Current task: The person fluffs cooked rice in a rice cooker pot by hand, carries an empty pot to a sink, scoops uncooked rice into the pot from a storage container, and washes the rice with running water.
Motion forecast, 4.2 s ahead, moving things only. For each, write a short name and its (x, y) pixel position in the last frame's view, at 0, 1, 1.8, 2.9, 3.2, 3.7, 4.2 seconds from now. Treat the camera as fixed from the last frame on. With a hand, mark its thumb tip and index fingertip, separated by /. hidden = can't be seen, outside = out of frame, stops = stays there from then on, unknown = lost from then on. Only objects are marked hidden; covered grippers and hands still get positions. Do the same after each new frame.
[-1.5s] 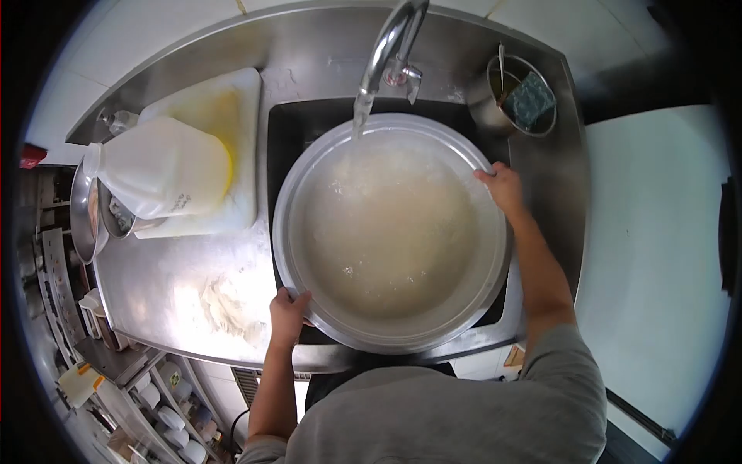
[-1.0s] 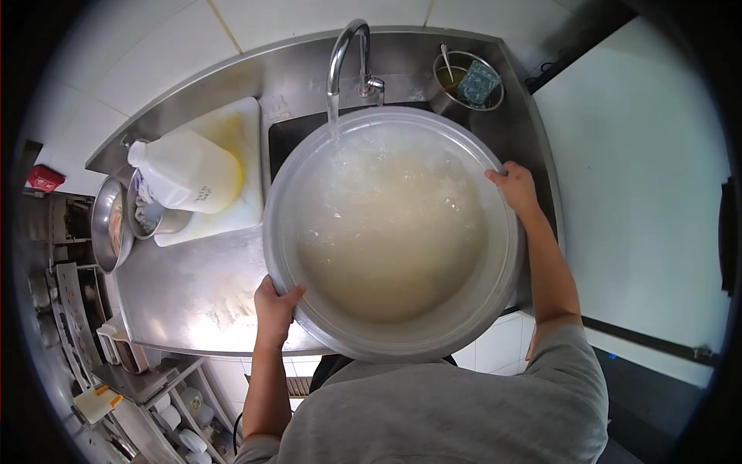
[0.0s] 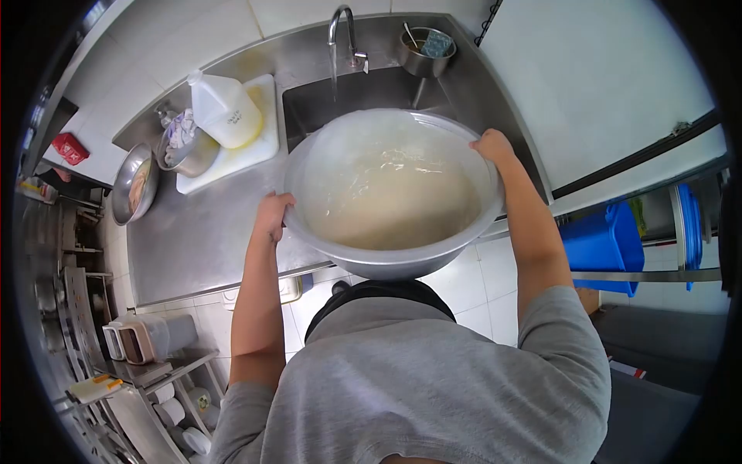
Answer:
large metal rice pot: (392, 195) (389, 195) (387, 193) (384, 189) (384, 187) (379, 171) (374, 145)
left hand: (292, 198)/(290, 195) (291, 188)/(289, 191) (292, 181)/(289, 184) (292, 182)/(294, 183) (293, 180)/(296, 182) (291, 170)/(292, 171) (307, 174)/(304, 184)
right hand: (473, 144)/(483, 140) (465, 143)/(477, 138) (465, 143)/(471, 138) (456, 142)/(463, 139) (454, 142)/(462, 139) (458, 141)/(468, 138) (439, 114)/(449, 112)

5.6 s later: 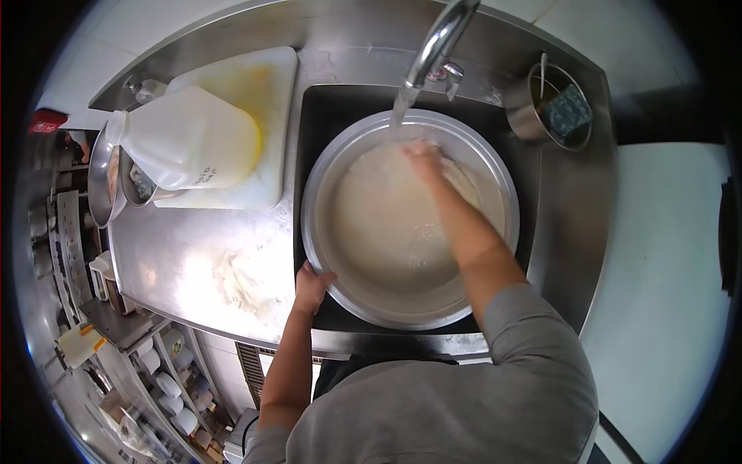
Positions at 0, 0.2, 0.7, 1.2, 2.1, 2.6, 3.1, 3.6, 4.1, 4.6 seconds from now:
large metal rice pot: (409, 219) (408, 217) (410, 221) (409, 221) (410, 222) (399, 229) (418, 254) (422, 353) (417, 372) (420, 332)
left hand: (334, 274)/(325, 258) (334, 274)/(325, 258) (339, 286)/(330, 269) (339, 287)/(331, 269) (345, 290)/(337, 275) (343, 290)/(335, 277) (328, 316)/(324, 302) (316, 382)/(314, 362) (291, 365)/(283, 341) (292, 308)/(291, 291)
right hand: (402, 151)/(416, 145) (363, 216)/(363, 194) (394, 193)/(402, 178) (424, 153)/(425, 145) (379, 185)/(376, 185) (461, 144)/(470, 128) (531, 183)/(551, 173) (548, 303)/(571, 292) (535, 344)/(556, 322) (533, 302)/(548, 287)

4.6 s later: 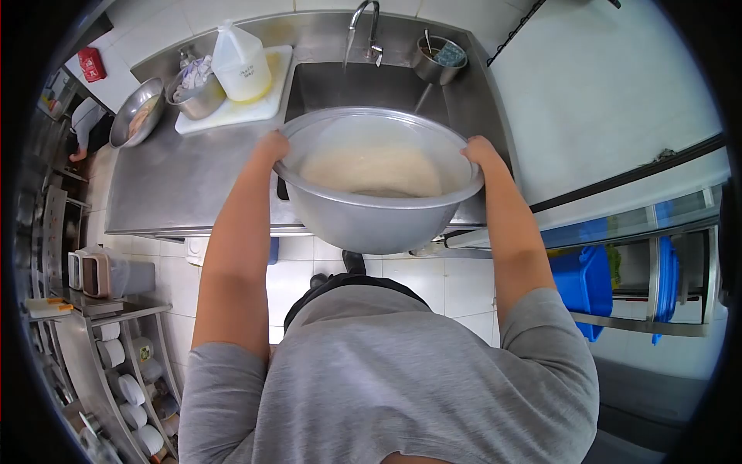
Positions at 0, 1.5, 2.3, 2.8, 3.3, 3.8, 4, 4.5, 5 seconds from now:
large metal rice pot: (377, 180) (373, 178) (372, 179) (372, 179) (376, 176) (274, 249) (224, 250) (154, 225) (133, 225)
left hand: (281, 146)/(281, 145) (283, 135)/(284, 142) (285, 137)/(285, 145) (287, 138)/(285, 146) (271, 172)/(258, 163) (178, 292)/(173, 277) (154, 309)/(148, 299) (116, 296)/(107, 286) (100, 288)/(90, 283)
right hand: (460, 153)/(469, 145) (451, 148)/(460, 145) (450, 146)/(455, 146) (450, 146)/(455, 144) (468, 174)/(483, 165) (369, 237)/(388, 221) (291, 213)/(307, 193) (200, 190)/(198, 182) (213, 166)/(220, 144)

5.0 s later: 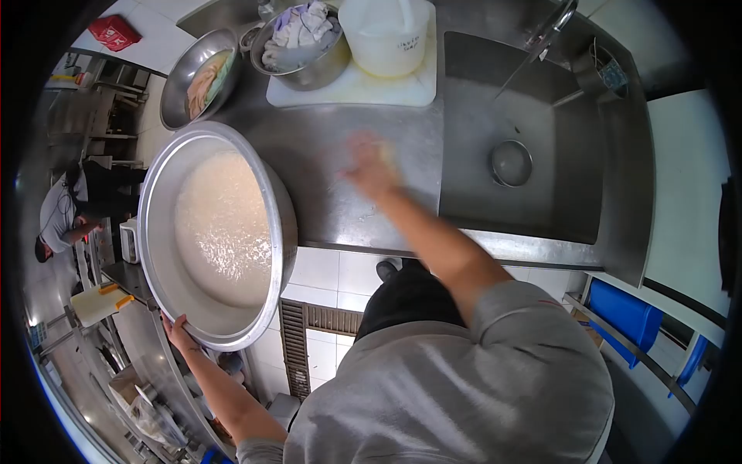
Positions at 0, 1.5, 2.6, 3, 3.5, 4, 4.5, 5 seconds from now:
large metal rice pot: (217, 235) (225, 214) stops
plastic liquid soap jug: (385, 31) (385, 31) (385, 31) outside outside stops
round metal sink strainer: (510, 164) (510, 164) (510, 164) (510, 164) (519, 164) (554, 172) (554, 172) (547, 181)
left hand: (183, 318)/(165, 308) (526, 102)/(519, 102) (471, 72)/(446, 77) (394, 3)/(383, 14) (450, 52)/(427, 32) (446, 53)/(427, 39) (444, 53)/(431, 43) (445, 54)/(431, 46)
right hand: (343, 170)/(352, 137) (532, 27)/(530, 31) (507, 51)/(501, 53) (515, 58)/(510, 57) (500, 165)/(499, 155) (492, 158)/(491, 156) (492, 161)/(492, 162) (533, 191)/(533, 189)

